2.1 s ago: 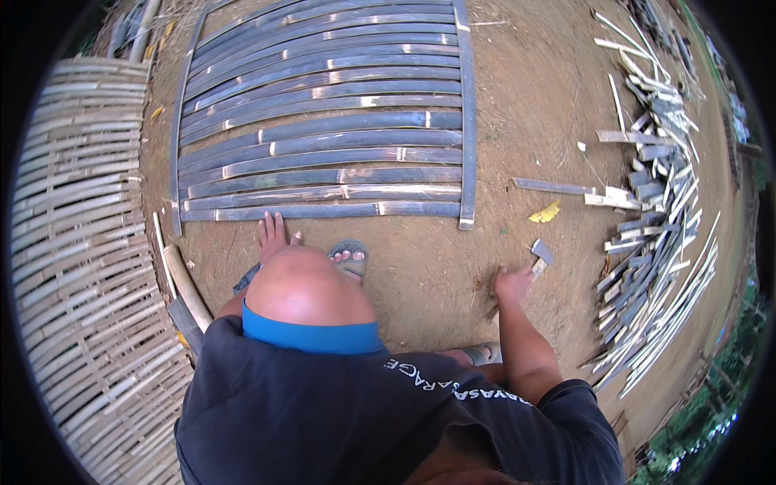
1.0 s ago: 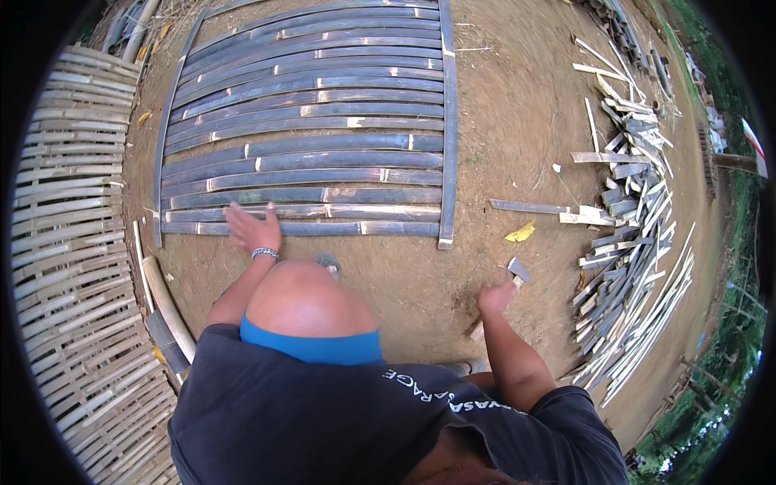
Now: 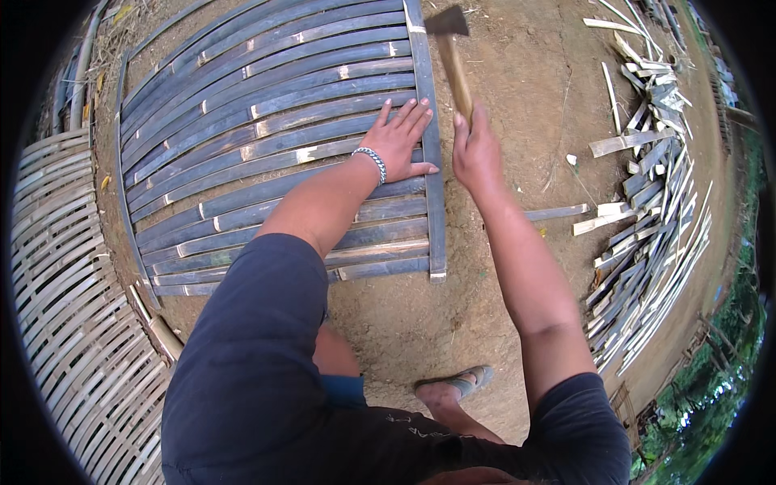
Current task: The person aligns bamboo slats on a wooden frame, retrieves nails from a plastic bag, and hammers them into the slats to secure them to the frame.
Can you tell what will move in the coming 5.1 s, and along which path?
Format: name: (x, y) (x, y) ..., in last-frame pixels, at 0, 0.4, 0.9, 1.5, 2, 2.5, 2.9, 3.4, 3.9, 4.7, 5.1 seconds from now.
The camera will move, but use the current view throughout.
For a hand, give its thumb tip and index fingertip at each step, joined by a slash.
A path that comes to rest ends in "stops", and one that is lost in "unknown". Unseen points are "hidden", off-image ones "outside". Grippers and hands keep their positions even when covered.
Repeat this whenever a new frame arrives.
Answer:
dark bamboo slat panel: (276, 136) (276, 136) (276, 136) (276, 136) (243, 152) (234, 161) (245, 159) (248, 159) (296, 174) (307, 157) (370, 157)
wooden-handled hatchet: (456, 73) (458, 74) (509, 207) (519, 312) (513, 328) stops
short bamboo offcut strip: (553, 213) (553, 213) (553, 213) (553, 213) (553, 213) (553, 213) (553, 213) (553, 213) (553, 213) (530, 215) (552, 297)
left hand: (435, 167)/(429, 110) (435, 167)/(428, 110) (435, 166)/(430, 109) (353, 250)/(359, 198) (266, 263)/(235, 268) (248, 261)/(224, 272) (246, 253)/(227, 265) (230, 255)/(238, 264) (223, 252)/(227, 257) (218, 277)/(212, 272) (276, 227)/(271, 227)
right hand: (460, 124)/(473, 105) (462, 122)/(475, 107) (494, 234)/(511, 215) (486, 309)/(515, 299) (451, 245)/(469, 227) (443, 239)/(458, 229) (436, 250)/(454, 235) (430, 253)/(441, 238) (421, 252)/(437, 232) (488, 222)/(487, 211) (501, 293)/(499, 285)

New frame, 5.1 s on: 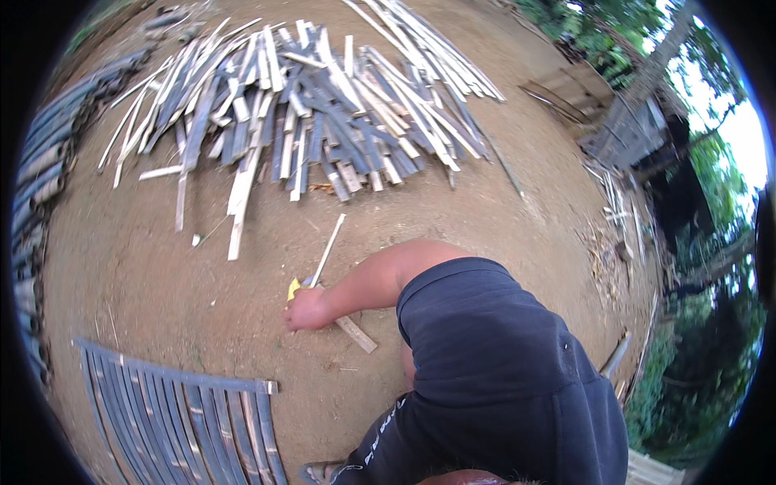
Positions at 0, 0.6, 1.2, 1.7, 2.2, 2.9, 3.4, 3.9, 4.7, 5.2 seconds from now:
dark bamboo slat panel: (176, 430) (176, 430) (182, 438) (193, 445) (187, 455) (185, 461) (184, 453) (187, 433) (204, 451) (201, 446)
short bamboo offcut strip: (325, 255) (417, 192) stops
left hand: (263, 467)/(267, 469) (239, 435)/(244, 437) (241, 448)/(246, 449) outside outside outside outside outside outside outside
right hand: (302, 325)/(298, 323) (336, 293)/(326, 286) (267, 385)/(255, 373) (262, 381)/(259, 372) (240, 379)/(250, 359) (237, 379)/(243, 359) (243, 332)/(254, 310) (257, 282)/(263, 263) (290, 401)/(265, 394) (291, 403)/(266, 398)

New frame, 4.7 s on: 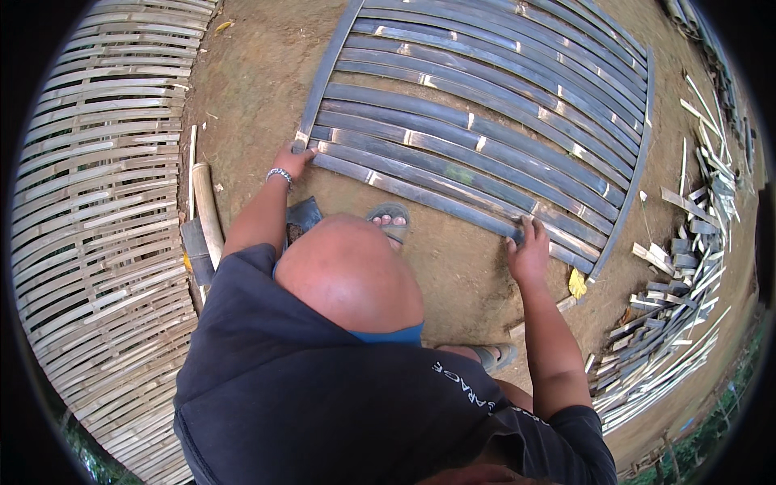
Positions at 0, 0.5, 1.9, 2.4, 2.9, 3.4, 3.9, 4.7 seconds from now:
wooden-handled hatchet: (524, 327) (524, 327) (524, 327) (524, 327) (554, 313) (561, 314) (592, 367) (521, 370)
left hand: (316, 148)/(297, 143) (316, 164)/(304, 161) (341, 95)/(309, 93) (333, 114)/(301, 99) (326, 127)/(297, 116) (312, 167)/(278, 157) (321, 365)/(305, 353) (299, 282)/(262, 271)
right hand: (513, 241)/(528, 219) (511, 242)/(524, 217) (505, 237)/(527, 213) (519, 251)/(545, 234) (534, 314)/(557, 318) (543, 314)/(550, 317) (574, 379)/(571, 375) (524, 390)/(526, 375)

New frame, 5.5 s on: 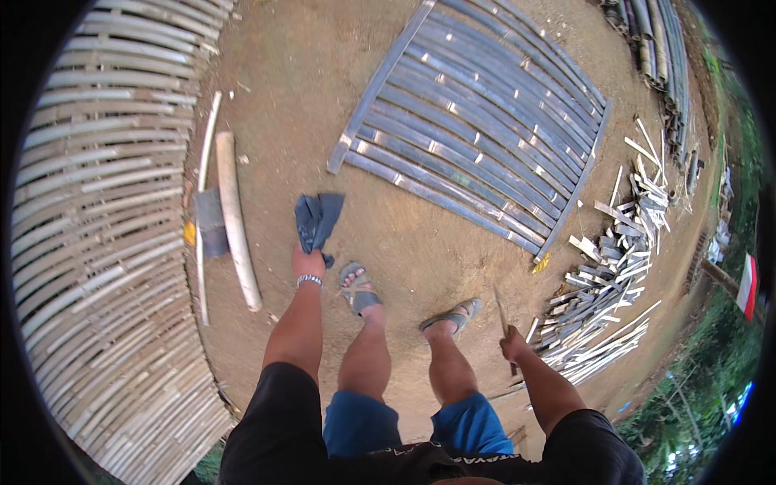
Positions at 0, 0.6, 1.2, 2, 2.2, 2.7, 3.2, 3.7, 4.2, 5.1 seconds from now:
wooden-handled hatchet: (504, 321) (477, 387) (473, 311) (342, 236) (370, 182) (430, 56) (402, 18) (399, 26) (399, 19) (406, 12)
black plastic bag of nails: (318, 222) (194, 228) (184, 30) outside outside outside outside outside stops
left hand: (314, 250)/(308, 245) (182, 259)/(181, 253) (157, 50)/(153, 55) outside outside outside outside outside outside outside
right hand: (502, 340)/(509, 326) (469, 404)/(474, 398) (457, 335)/(465, 320) (320, 260)/(336, 257) (348, 205)/(365, 206) (405, 66)/(406, 73) (389, 21)/(387, 31) (387, 29)/(386, 34) (383, 19)/(382, 23) (394, 11)/(391, 18)

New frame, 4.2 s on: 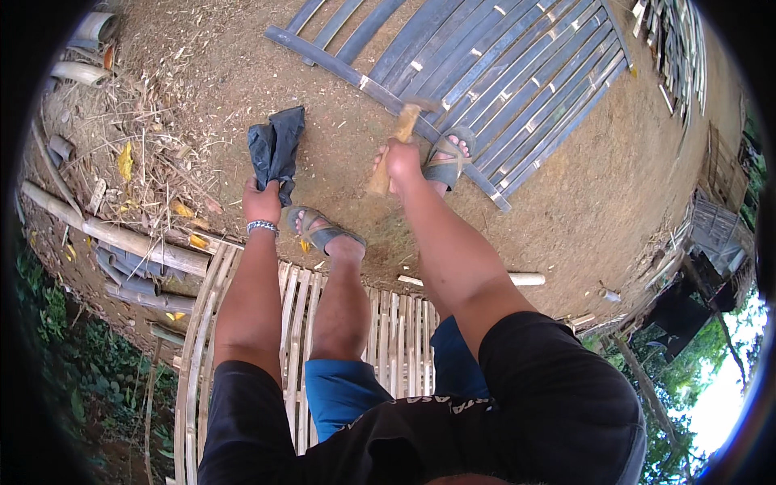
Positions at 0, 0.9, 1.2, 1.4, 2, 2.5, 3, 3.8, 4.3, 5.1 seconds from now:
wooden-handled hatchet: (403, 131) (390, 118) (389, 112) (389, 109) (336, 126) (353, 136) stops
black plastic bag of nails: (275, 148) (276, 146) (274, 146) (273, 142) (281, 146) (264, 162) stops
long dark bamboo slat: (342, 17) (342, 17) (342, 17) (342, 17) (342, 17) (342, 17) outside outside outside outside
left hand: (274, 181)/(268, 178) (272, 178)/(268, 173) (269, 176)/(265, 169) (266, 161)/(261, 155) (258, 132)/(224, 116) (300, 6)/outside (299, 10)/outside (326, 67)/(271, 40) unknown
right hand: (388, 140)/(389, 139) (376, 126)/(380, 125) (374, 121)/(379, 119) (378, 131)/(387, 120) (354, 131)/(346, 107) (338, 45)/(347, 23) (342, 45)/(342, 22) (334, 34)/(333, 12) stops

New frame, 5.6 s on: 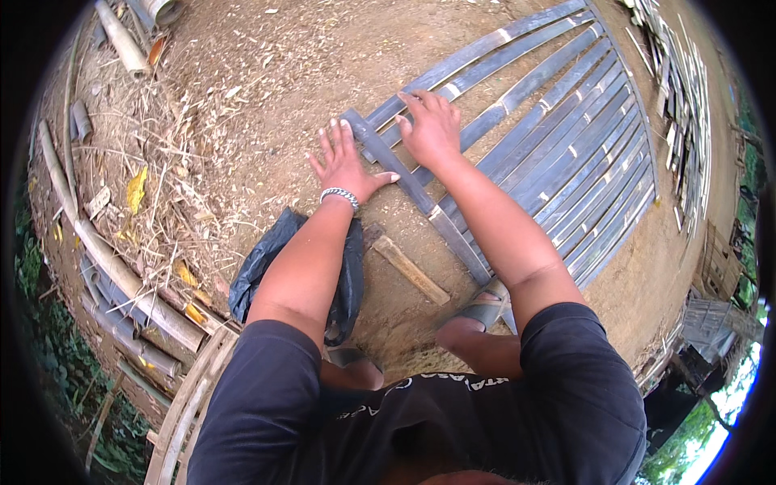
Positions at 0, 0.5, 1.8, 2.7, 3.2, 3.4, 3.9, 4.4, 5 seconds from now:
wooden-handled hatchet: (407, 268) (407, 268) (407, 268) (399, 258) (399, 254) (411, 246) (442, 189) stops
long dark bamboo slat: (491, 65) hidden (451, 97) stops
small metal nail: hidden hidden hidden (308, 241) (315, 228) (340, 192) (381, 141) (379, 141) (383, 148)
left hand: (392, 180)/(340, 122) (399, 178)/(343, 123) (319, 250)/(318, 240) (309, 243)/(308, 242) (307, 234)/(313, 226) (337, 195)/(339, 190) (380, 145)/(378, 139) stops

